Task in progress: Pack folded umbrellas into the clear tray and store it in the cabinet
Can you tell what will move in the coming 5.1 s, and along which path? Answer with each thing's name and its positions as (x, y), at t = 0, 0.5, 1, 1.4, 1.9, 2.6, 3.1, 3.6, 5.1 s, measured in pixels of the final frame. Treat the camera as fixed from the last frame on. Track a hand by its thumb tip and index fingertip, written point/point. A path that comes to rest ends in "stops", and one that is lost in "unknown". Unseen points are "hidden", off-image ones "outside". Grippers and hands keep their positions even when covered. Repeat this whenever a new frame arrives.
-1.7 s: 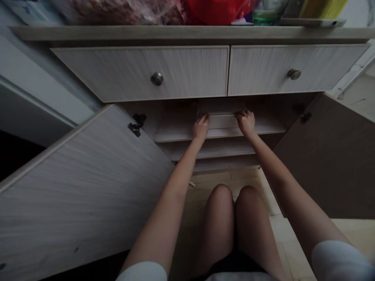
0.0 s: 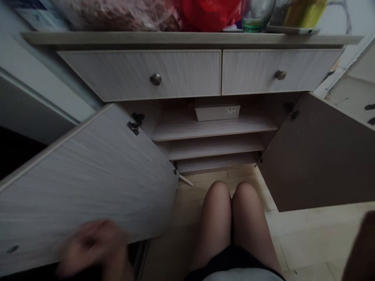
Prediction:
light wood cabinet door: (94, 187) (122, 182) (152, 176) (173, 154) (178, 144) (176, 139) (176, 138) (177, 139) (176, 143)
light wood cabinet door: (319, 156) (320, 157) (288, 151) (268, 138) (259, 136) (258, 132) (258, 132) hidden (261, 137)

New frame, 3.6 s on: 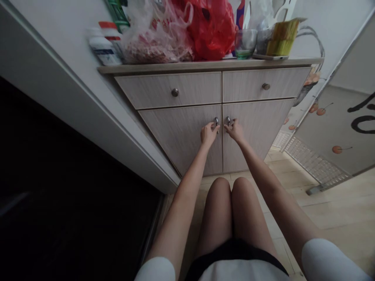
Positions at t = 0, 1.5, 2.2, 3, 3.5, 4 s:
light wood cabinet door: (186, 138) (186, 140) (186, 139) (183, 149) (185, 149) (187, 141)
light wood cabinet door: hidden (254, 135) (260, 138) (269, 142) (264, 141) hidden
left hand: (219, 126)/(217, 125) (204, 127)/(212, 142) (218, 125)/(219, 126) (199, 159)/(201, 159) (205, 152)/(208, 154) (218, 130)/(219, 131)

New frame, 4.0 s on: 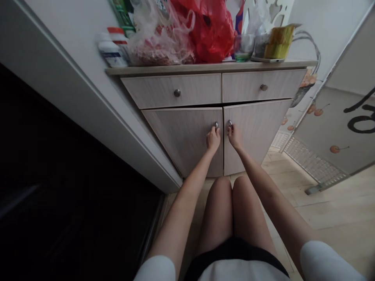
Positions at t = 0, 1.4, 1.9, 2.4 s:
left hand: (218, 129)/(219, 130) (213, 140)/(212, 129) (221, 131)/(217, 126) (215, 138)/(215, 141)

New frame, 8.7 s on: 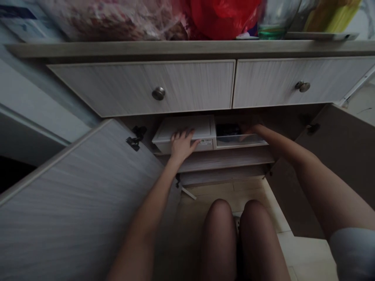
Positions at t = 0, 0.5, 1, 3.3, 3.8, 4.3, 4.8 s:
light wood cabinet door: (94, 211) (94, 211) (94, 211) (104, 230) (182, 171) (184, 157) (183, 155)
light wood cabinet door: (331, 168) (331, 168) (331, 168) (341, 187) (292, 171) (277, 154) (274, 150)
black folded umbrella: (231, 129) (240, 114) hidden (291, 136) hidden hidden hidden
left hand: (200, 139)/(197, 131) (201, 139)/(197, 131) (199, 139)/(195, 130) outside (218, 179)/(218, 177) (226, 148)/(227, 150) (226, 143)/(226, 144)
right hand: (231, 130)/(231, 123) (241, 120)/(242, 105) unknown

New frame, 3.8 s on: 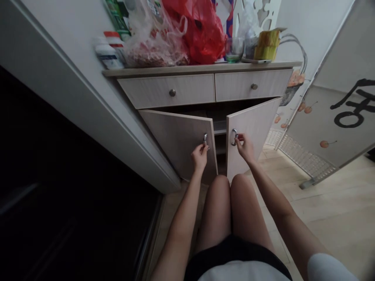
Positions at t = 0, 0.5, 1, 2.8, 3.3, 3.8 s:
light wood cabinet door: (251, 137) (246, 131) stops
left hand: (207, 145)/(207, 145) (213, 130)/(214, 132) (213, 127)/(213, 128) (199, 118)/(208, 134) (204, 121)/(208, 136) (213, 124)/(214, 125)
right hand: (236, 138)/(236, 137) (222, 125)/(223, 126) (221, 123)/(221, 123) unknown

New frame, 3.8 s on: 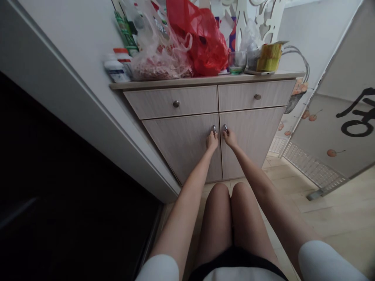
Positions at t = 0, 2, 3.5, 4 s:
light wood cabinet door: (187, 147) (125, 186) (126, 181) (126, 181)
light wood cabinet door: (250, 142) (307, 156) stops
clear plastic tray: (227, 131) (227, 131) (235, 138) (229, 175)
left hand: (217, 134)/(218, 135) (121, 209)/(113, 195) (213, 146)/(215, 148) (202, 190)/(205, 190)
right hand: (222, 130)/(222, 132) (368, 174)/(359, 165) (259, 143)/(258, 144) (259, 183)/(256, 184)

